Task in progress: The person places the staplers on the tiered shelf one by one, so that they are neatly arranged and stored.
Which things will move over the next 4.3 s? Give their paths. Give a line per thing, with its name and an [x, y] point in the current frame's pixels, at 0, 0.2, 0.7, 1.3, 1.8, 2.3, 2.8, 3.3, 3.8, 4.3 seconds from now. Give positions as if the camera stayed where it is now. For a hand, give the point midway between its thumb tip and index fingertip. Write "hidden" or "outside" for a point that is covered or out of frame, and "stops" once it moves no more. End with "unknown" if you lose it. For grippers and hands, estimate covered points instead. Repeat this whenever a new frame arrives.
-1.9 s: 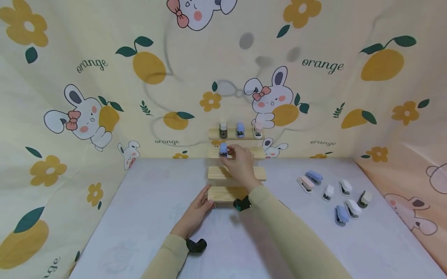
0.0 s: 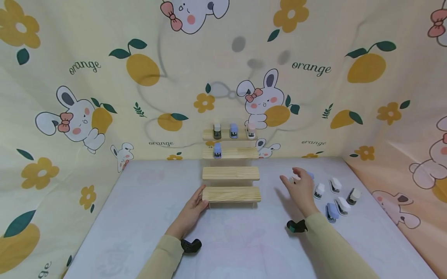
pink mini stapler: [295, 180] [295, 180] [298, 181] [297, 182] [297, 182] [293, 183] [285, 169] [269, 161] [255, 158] [245, 152]
right hand: [291, 172] [295, 173] [299, 176] [302, 181] [303, 182] [297, 182] [288, 171] [272, 163] [260, 159] [249, 153]

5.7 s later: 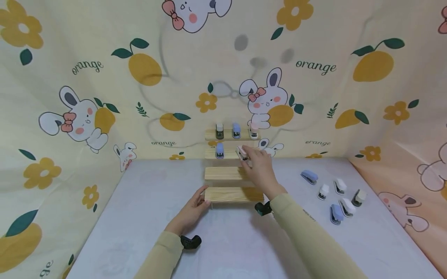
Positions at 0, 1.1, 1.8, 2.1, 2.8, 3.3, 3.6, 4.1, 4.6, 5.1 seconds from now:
right hand: [246, 154] [243, 150] [246, 151] [247, 153] [299, 166] [324, 178] [328, 184] [327, 188] [326, 189] [324, 184]

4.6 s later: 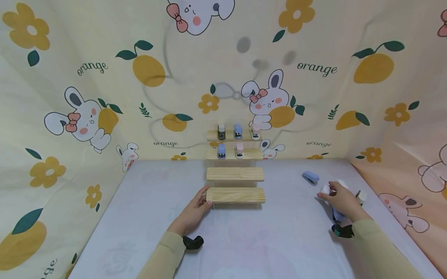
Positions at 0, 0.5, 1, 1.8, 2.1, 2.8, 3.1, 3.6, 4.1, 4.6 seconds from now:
white mini stapler: [325, 191] [325, 189] [317, 172] [274, 158] [266, 153] [259, 150] stops
right hand: [327, 190] [325, 185] [317, 170] [276, 157] [267, 153] [260, 149] [259, 149] [264, 156] [292, 174] [322, 196]

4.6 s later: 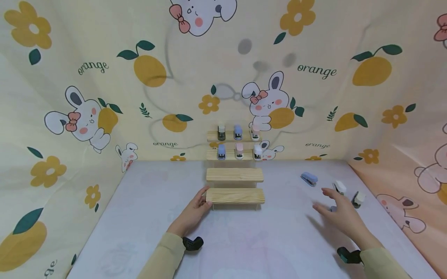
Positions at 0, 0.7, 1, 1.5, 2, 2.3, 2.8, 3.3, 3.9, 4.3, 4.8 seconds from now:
blue mini stapler: [334, 210] [334, 210] [336, 214] [336, 214] [335, 214] [335, 215] [324, 204] [300, 190] [271, 183] [252, 177] [231, 173]
right hand: [321, 196] [328, 209] [330, 210] [333, 212] [336, 210] [335, 210] [324, 200] [301, 188] [272, 181] [254, 177] [232, 172]

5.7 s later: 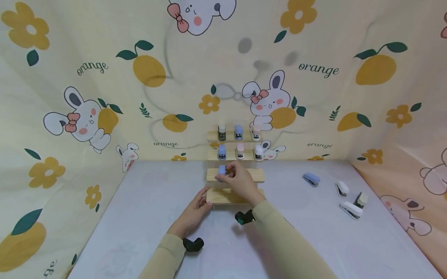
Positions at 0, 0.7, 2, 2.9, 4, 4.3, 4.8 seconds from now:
right hand: [226, 173] [226, 175] [270, 175] [302, 176] [319, 177] stops

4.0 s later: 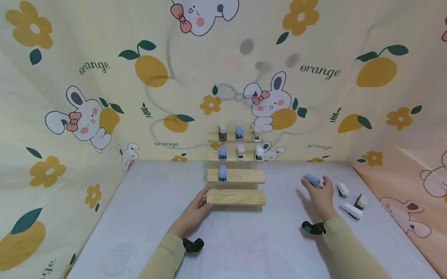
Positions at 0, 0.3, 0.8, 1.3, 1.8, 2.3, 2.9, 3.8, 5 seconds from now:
blue mini stapler: [312, 181] [312, 180] [312, 180] [312, 180] [311, 182] [309, 182] [291, 178] [260, 174] [244, 171]
right hand: [319, 178] [319, 179] [320, 180] [321, 181] [321, 182] [319, 182] [298, 178] [266, 175] [248, 171]

